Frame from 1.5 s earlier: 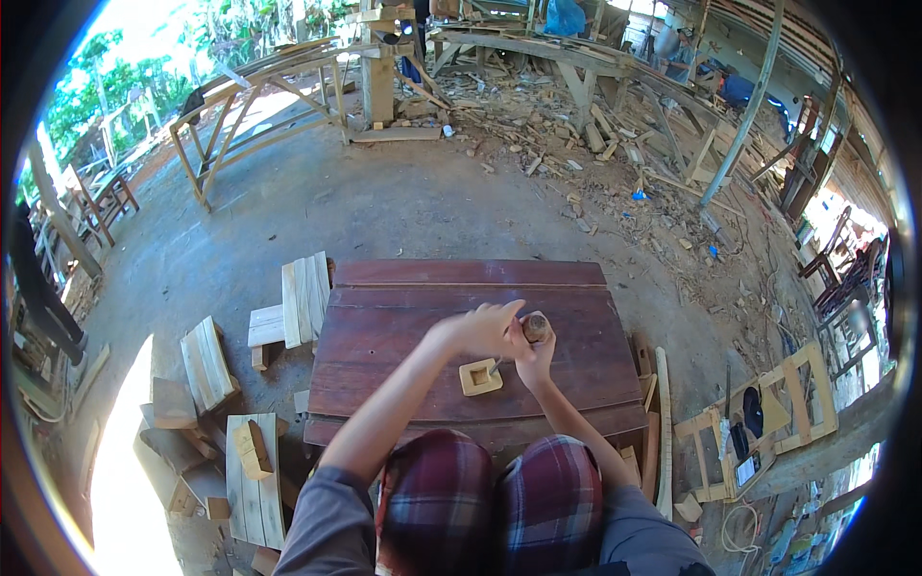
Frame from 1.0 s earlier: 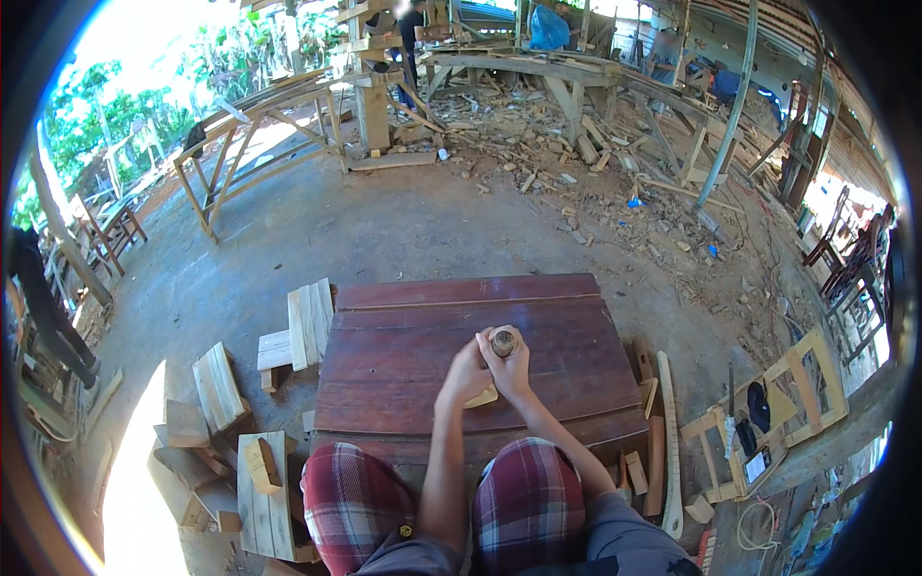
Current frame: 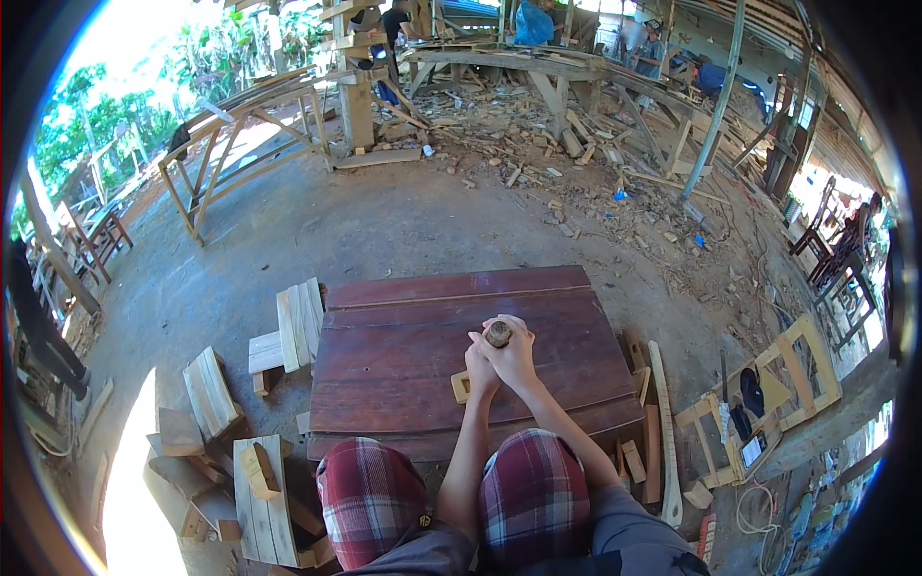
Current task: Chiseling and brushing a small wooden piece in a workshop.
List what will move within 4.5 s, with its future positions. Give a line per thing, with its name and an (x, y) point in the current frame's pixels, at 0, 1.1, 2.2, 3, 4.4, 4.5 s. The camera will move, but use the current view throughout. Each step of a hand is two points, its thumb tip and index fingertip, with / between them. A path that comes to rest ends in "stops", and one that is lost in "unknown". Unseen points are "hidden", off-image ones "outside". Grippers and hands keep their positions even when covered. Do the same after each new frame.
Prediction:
wooden-handled chisel: (497, 338) (493, 339) (492, 340) (493, 339) (456, 334) (460, 334)
left hand: (499, 336)/(497, 333) (493, 337)/(495, 332) (487, 332)/(488, 331) (502, 341)/(500, 338) (478, 322)/(473, 333) (481, 322)/(476, 333)
right hand: (475, 336)/(491, 335) (473, 336)/(488, 335) (470, 339)/(485, 336) (470, 340)/(488, 329) (609, 512)/(618, 515) (611, 515)/(620, 517)

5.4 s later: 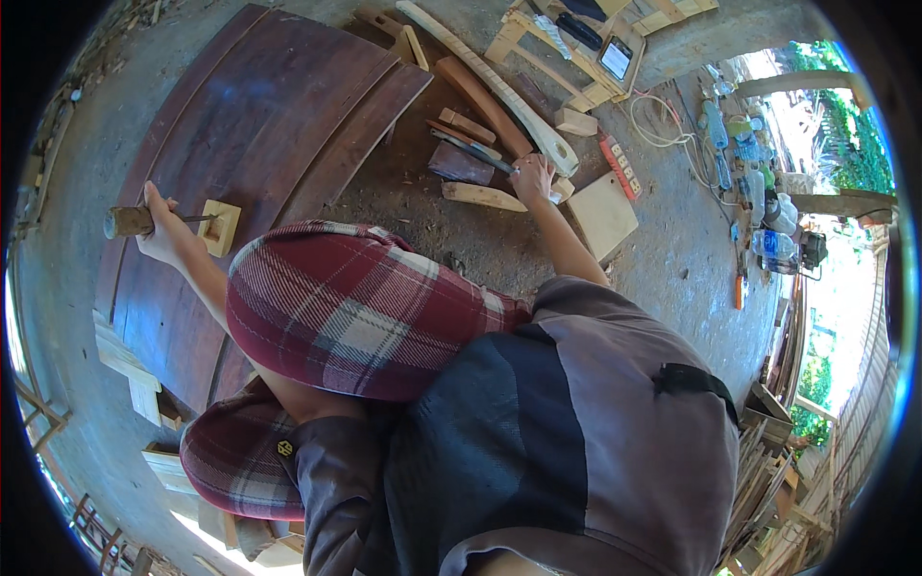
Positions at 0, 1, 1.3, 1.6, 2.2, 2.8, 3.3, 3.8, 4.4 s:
wooden-handled chisel: (148, 220) (164, 202) (176, 176) (183, 170) (179, 171) (194, 151) (180, 155) (178, 166) (179, 165)
light wooden stick mallet: (493, 197) (448, 152) (255, 48) (83, 148) (127, 31) (160, 65) (140, 64) stops
left hand: (147, 186)/(157, 196) (167, 168)/(171, 179) (177, 152)/(177, 160) (182, 154)/(180, 161) (176, 154)/(176, 159) (195, 132)/(190, 139) (179, 136)/(171, 137) (176, 148)/(167, 150) (177, 145)/(168, 148)
right hand: (512, 177)/(514, 166) (471, 178)/(475, 147) (298, 88)/(311, 50) (118, 169)/(111, 117) (174, 89)/(194, 48) (193, 97)/(202, 52) (178, 104)/(191, 54) stops

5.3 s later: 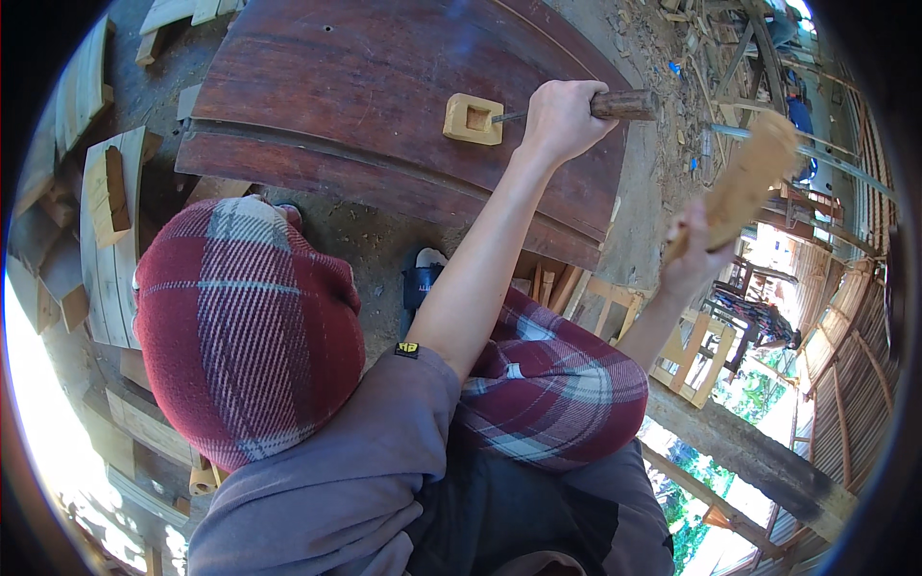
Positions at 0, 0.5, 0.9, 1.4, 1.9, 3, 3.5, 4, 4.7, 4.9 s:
light wooden stick mallet: (740, 187) (672, 154) (729, 173) (745, 184) (747, 185) (748, 185) (769, 205) (676, 138) (678, 140) (768, 200)
right hand: (699, 200)/(715, 195) (653, 182)/(677, 177) (689, 189)/(709, 193) (703, 195)/(724, 195) (707, 196)/(724, 198) (704, 196)/(721, 203) (715, 204)/(730, 201) (662, 169)/(685, 168) (665, 168)/(681, 169) (706, 183)/(714, 181)

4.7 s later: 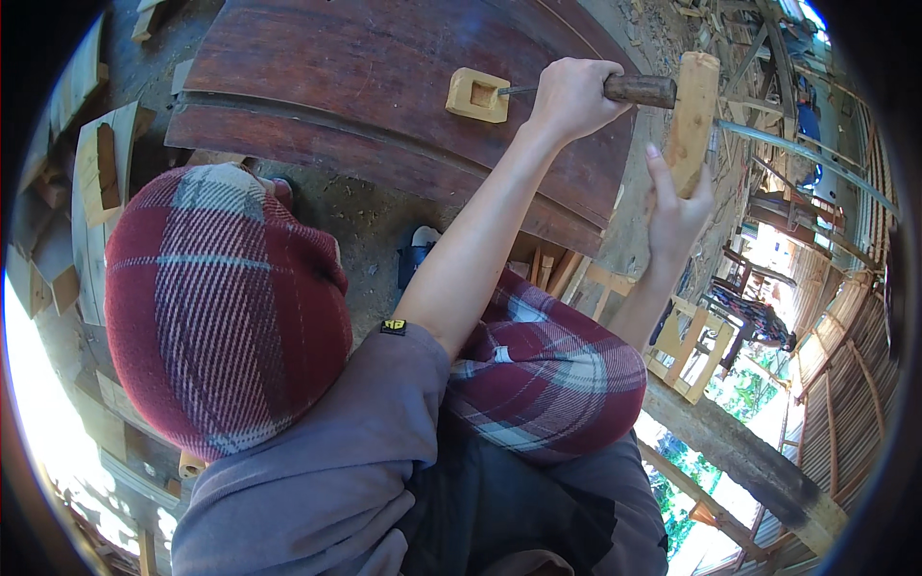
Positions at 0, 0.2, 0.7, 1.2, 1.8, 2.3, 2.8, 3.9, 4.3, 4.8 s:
wooden-handled chisel: (599, 89) (605, 95) (602, 88) (610, 97) (604, 99) (614, 106) (604, 97) (595, 95) (607, 101) (598, 92)
light wooden stick mallet: (691, 128) (782, 198) (691, 132) (765, 177) (697, 130) (710, 139) (712, 137) (771, 174) (709, 139) (709, 140)
left hand: (629, 102)/(622, 85) (633, 105)/(625, 89) (630, 102)/(625, 84) (635, 109)/(628, 94) (631, 107)/(625, 98) (636, 115)/(631, 103) (630, 107)/(622, 89) (624, 111)/(616, 92) (637, 115)/(629, 94) (626, 104)/(620, 84)
right hand: (676, 156)/(692, 158) (718, 175)/(725, 173) (667, 156)/(681, 164) (713, 172)/(719, 177) (671, 152)/(689, 153) (667, 157)/(686, 156) (665, 158)/(686, 155) (697, 178)/(712, 173) (665, 168)/(686, 162) (667, 170)/(687, 164)

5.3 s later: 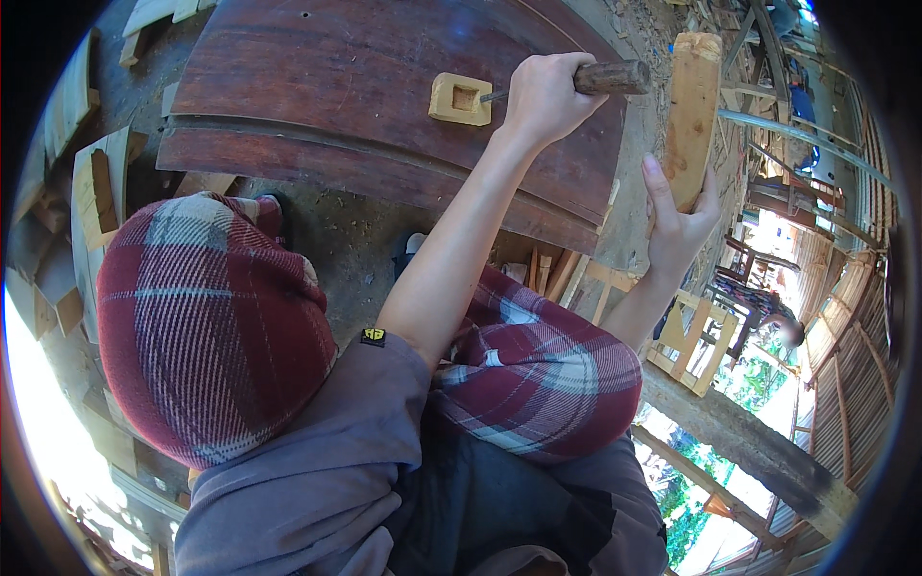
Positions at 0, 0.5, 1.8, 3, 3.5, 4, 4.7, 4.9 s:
light wooden stick mallet: (690, 124) (689, 124) (719, 141) (717, 138) (719, 138) (717, 138) (716, 139) (736, 149)
right hand: (648, 158)/(672, 151) (647, 157)/(670, 151) (673, 155)/(693, 158) (673, 156)/(691, 157) (675, 157)/(693, 158) (674, 156)/(691, 160) (674, 157)/(693, 160) (689, 168)/(708, 170)

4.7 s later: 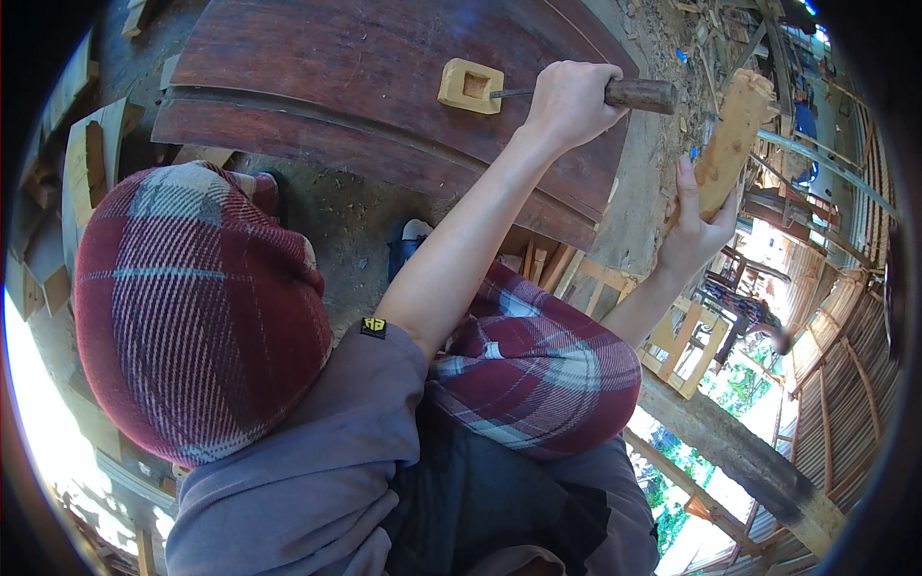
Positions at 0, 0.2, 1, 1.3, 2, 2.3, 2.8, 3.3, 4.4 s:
light wooden stick mallet: (728, 148) (747, 160) (765, 166) (723, 139) (730, 148) (715, 137) (762, 168) (716, 134) (741, 154)
right hand: (685, 161)/(703, 167) (700, 174)/(717, 178) (691, 168)/(707, 170) (673, 160)/(702, 157) (679, 163)/(704, 163) (674, 162)/(701, 160) (683, 170)/(707, 170) (669, 158)/(700, 159) (667, 171)/(697, 167)

